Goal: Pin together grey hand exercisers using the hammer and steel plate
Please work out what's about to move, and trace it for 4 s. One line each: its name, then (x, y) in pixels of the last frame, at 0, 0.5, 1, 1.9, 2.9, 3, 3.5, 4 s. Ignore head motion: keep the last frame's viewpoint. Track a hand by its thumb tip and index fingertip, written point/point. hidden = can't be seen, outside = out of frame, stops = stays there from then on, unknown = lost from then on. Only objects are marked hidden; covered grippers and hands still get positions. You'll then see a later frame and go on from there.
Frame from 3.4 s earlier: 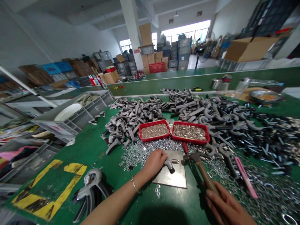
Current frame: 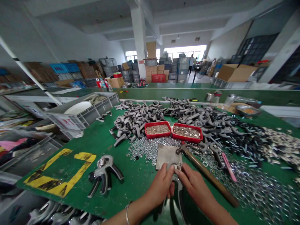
wooden-handled hammer: (204, 171) (204, 171) (204, 171) (204, 171) hidden hidden (184, 150) (189, 148)
grey and black hand exerciser body: (179, 186) (180, 192) (180, 183) (170, 161) stops
grey hooked exerciser handle: (170, 175) (171, 182) (177, 178) (165, 156) (166, 153) (166, 152) (169, 151) (173, 152)
left hand: (175, 166)/(175, 172) (172, 179)/(175, 173) (183, 198)/(177, 174) unknown
right hand: (176, 170)/(177, 176) (178, 183)/(176, 186) (177, 178)/(173, 176) (186, 131)/(185, 131) (176, 147)/(176, 150) (176, 147)/(176, 150) (180, 151)/(181, 149) (190, 153)/(189, 154)

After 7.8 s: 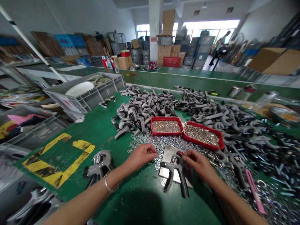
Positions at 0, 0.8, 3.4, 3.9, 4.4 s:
wooden-handled hammer: (218, 194) (218, 194) (196, 178) (214, 192) (215, 194)
left hand: (159, 156)/(158, 155) (153, 181)/(154, 179) (172, 141)/(172, 143) (167, 158)/(169, 158) (175, 153)/(175, 156)
right hand: (183, 154)/(183, 157) (178, 166)/(175, 167) (200, 188)/(199, 196) (209, 200)/(204, 200) (206, 197)/(203, 204)

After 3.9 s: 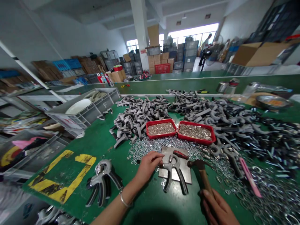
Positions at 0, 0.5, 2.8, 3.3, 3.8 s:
wooden-handled hammer: (205, 181) (206, 183) hidden (188, 173) hidden
grey and black hand exerciser body: (171, 169) (172, 169) (168, 172) (98, 180) (101, 188)
grey hooked exerciser handle: (181, 175) (181, 175) (177, 177) (107, 175) (110, 184)
stack of assembled grey hand exercisers: (103, 179) (103, 179) (103, 179) (106, 176) (111, 184)
left hand: (162, 157)/(164, 157) (170, 152)/(171, 155) (163, 173)/(159, 170) (86, 184)/(84, 180) (102, 188)/(103, 182)

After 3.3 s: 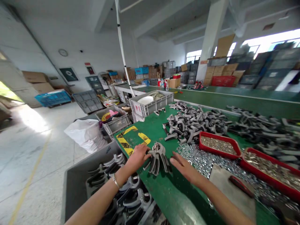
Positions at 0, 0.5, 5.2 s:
grey and black hand exerciser body: (155, 157) (155, 165) hidden
grey hooked exerciser handle: (163, 158) (162, 166) hidden
stack of assembled grey hand exercisers: (158, 159) (159, 166) hidden
left hand: (150, 155)/(149, 152) (159, 165)/(156, 161) (177, 145)/(174, 145)
right hand: (174, 162)/(172, 155) (158, 154)/(156, 154) unknown

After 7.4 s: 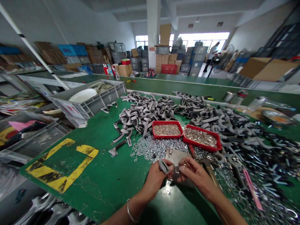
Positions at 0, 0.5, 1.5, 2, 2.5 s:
grey and black exerciser handle: (164, 169) (167, 176) (166, 172) (174, 194) hidden
metal coil spring: (178, 169) (180, 175) (181, 176) (183, 190) (183, 185)
left hand: (174, 167)/(173, 166) (177, 177)/(177, 176) (167, 177)/(167, 166) (185, 204)/(179, 187) unknown
right hand: (181, 165)/(181, 165) (183, 170)/(180, 172) (178, 178)/(179, 174) (180, 189)/(178, 188) (185, 188)/(181, 185)

